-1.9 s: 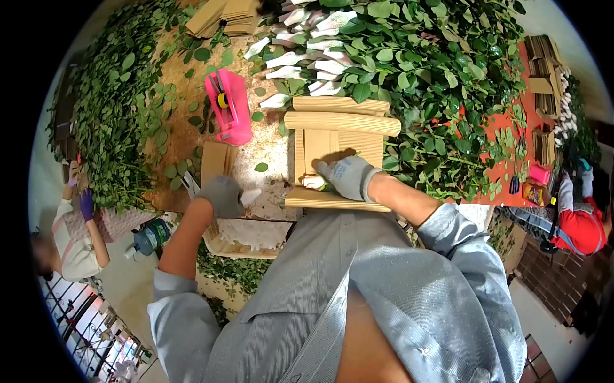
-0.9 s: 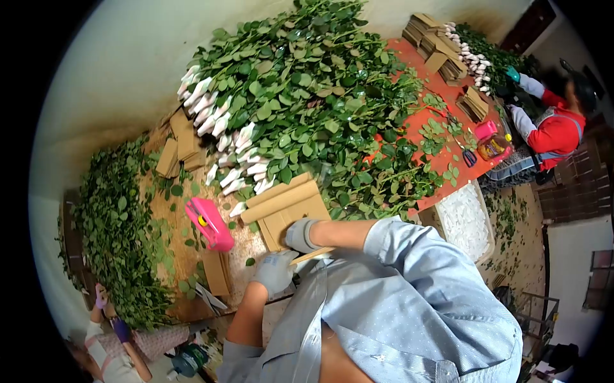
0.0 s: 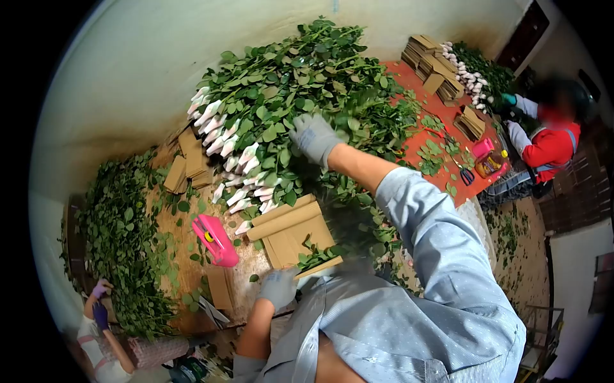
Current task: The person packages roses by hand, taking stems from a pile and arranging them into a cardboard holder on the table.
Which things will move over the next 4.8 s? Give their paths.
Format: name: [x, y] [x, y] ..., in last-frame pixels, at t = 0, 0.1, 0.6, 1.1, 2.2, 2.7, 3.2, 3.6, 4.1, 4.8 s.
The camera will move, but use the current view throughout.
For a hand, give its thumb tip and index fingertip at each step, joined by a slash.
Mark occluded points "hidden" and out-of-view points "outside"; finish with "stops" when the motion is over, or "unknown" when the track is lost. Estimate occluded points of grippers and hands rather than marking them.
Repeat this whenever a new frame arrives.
leafy rose stem: hidden hidden [283, 126] [278, 113] [261, 82] [339, 232] [322, 237] [312, 248] [307, 252] [301, 249]
white bud sleeve: hidden hidden hidden hidden [173, 113] [283, 247] [280, 250] [278, 262] [280, 264] [258, 275]
left hand: [296, 282]/[296, 271] [295, 282]/[295, 272] [296, 281]/[297, 272] [294, 282]/[296, 272] [294, 282]/[295, 276] [292, 282]/[297, 271] [293, 284]/[296, 273] [293, 282]/[293, 268] [269, 269]/[265, 268] [293, 285]/[290, 270]
right hand: [303, 147]/[297, 135] [295, 129]/[291, 124] [318, 122]/[306, 103] [312, 109]/[308, 87] [313, 90]/[312, 78] [372, 225]/[367, 219] [297, 247]/[294, 241] [295, 257]/[285, 253] [296, 256]/[285, 251] [290, 255]/[284, 253]

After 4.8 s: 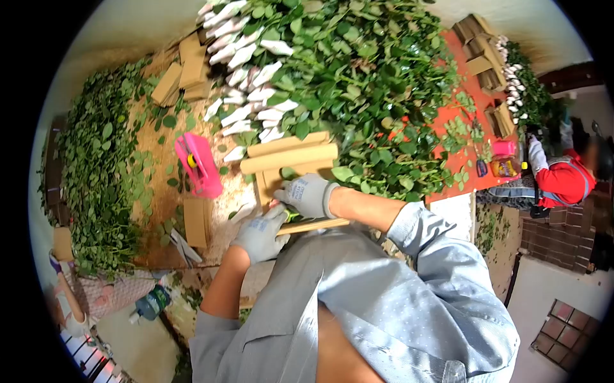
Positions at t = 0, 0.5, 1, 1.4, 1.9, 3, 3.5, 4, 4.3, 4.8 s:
leafy rose stem: [302, 196] [318, 194] stops
leafy rose stem: [321, 57] [323, 76] [310, 179] [305, 188] [301, 192] [294, 192] [296, 190] [308, 190] stops
leafy rose stem: hidden hidden hidden hidden hidden hidden hidden hidden [328, 105] [330, 65]
white bud sleeve: [276, 47] [276, 59] [263, 187] [270, 187] [269, 195] [244, 194] stops
white bud sleeve: hidden hidden hidden hidden hidden hidden hidden [283, 106] [283, 106] [258, 68]
left hand: [285, 237]/[284, 218] [286, 236]/[284, 219] [285, 235]/[281, 222] [287, 234]/[283, 219] [287, 238]/[282, 214] [289, 242]/[283, 208] stops
right hand: [287, 201]/[280, 196] [330, 89]/[328, 80] [329, 187]/[327, 176] [316, 199]/[307, 184] [289, 198]/[281, 188] [285, 193]/[282, 188] [287, 194]/[279, 188] [338, 188]/[338, 178] [339, 92]/[339, 87] [363, 69]/[352, 58]

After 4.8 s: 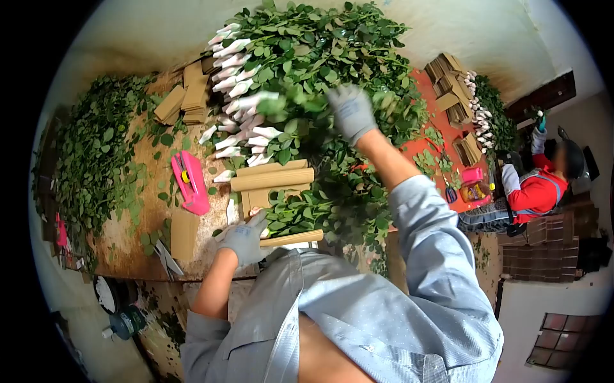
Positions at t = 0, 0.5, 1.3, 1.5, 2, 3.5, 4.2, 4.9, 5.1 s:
leafy rose stem: [312, 101] [296, 204] [281, 207] [295, 200] [290, 200] [274, 203] stops
white bud sleeve: [255, 99] [244, 213] [231, 211] [251, 203] [260, 201] [232, 205] [235, 207] stops
left hand: [268, 251]/[263, 221] [270, 248]/[263, 220] [269, 250]/[263, 222] [270, 249]/[266, 219] [269, 250]/[266, 222] [217, 210]/[213, 210] [259, 226]/[264, 211] stops
right hand: [338, 105]/[329, 95] [309, 195]/[306, 191] [285, 204]/[283, 198] [313, 197]/[309, 190] [283, 199]/[281, 193] [271, 202]/[263, 195] [268, 204]/[265, 198] [313, 141]/[313, 133] [313, 136]/[312, 125]

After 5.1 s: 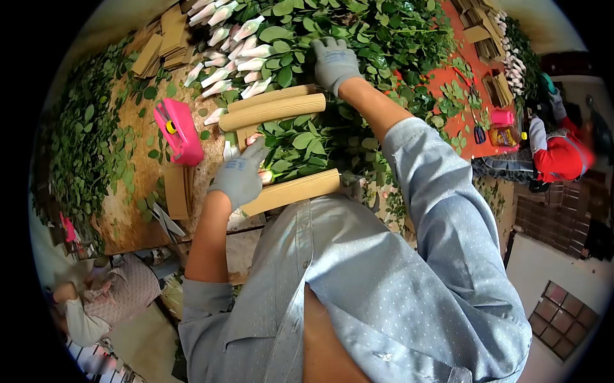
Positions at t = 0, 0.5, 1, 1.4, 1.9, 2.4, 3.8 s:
leafy rose stem: [302, 53] [299, 48] [296, 83] [293, 121] [288, 132] [281, 129] [275, 131]
white bud sleeve: [257, 52] [258, 52] [244, 99] [235, 149] [244, 142] [251, 134] [240, 134]

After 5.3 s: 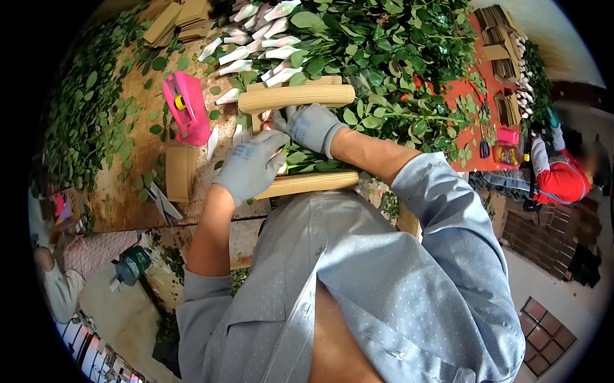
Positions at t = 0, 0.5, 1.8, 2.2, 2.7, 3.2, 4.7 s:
leafy rose stem: [293, 119] [296, 120] [265, 117] stops
left hand: [277, 154]/[281, 140] [280, 156]/[275, 112] unknown
right hand: [292, 126]/[281, 114] [301, 144]/[296, 129] unknown

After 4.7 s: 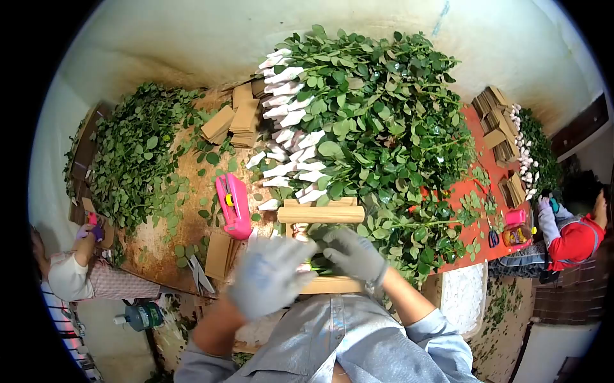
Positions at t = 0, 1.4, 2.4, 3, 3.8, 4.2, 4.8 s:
corrugated cardboard sheet: [319, 202] [317, 196] [324, 254] [322, 247] [320, 242] stops
white bud sleeve: [251, 240] [251, 240] [251, 240] [251, 240] [251, 240] [251, 240] [252, 253]
left hand: [310, 280]/[310, 252] [312, 281]/[311, 277] [294, 299]/[299, 278] [306, 287]/[306, 277] [267, 262]/[264, 258] [279, 251]/[276, 245] [255, 266]/[253, 259]
right hand: [328, 249]/[330, 240] [349, 194]/[351, 185] [305, 263]/[310, 253] stops

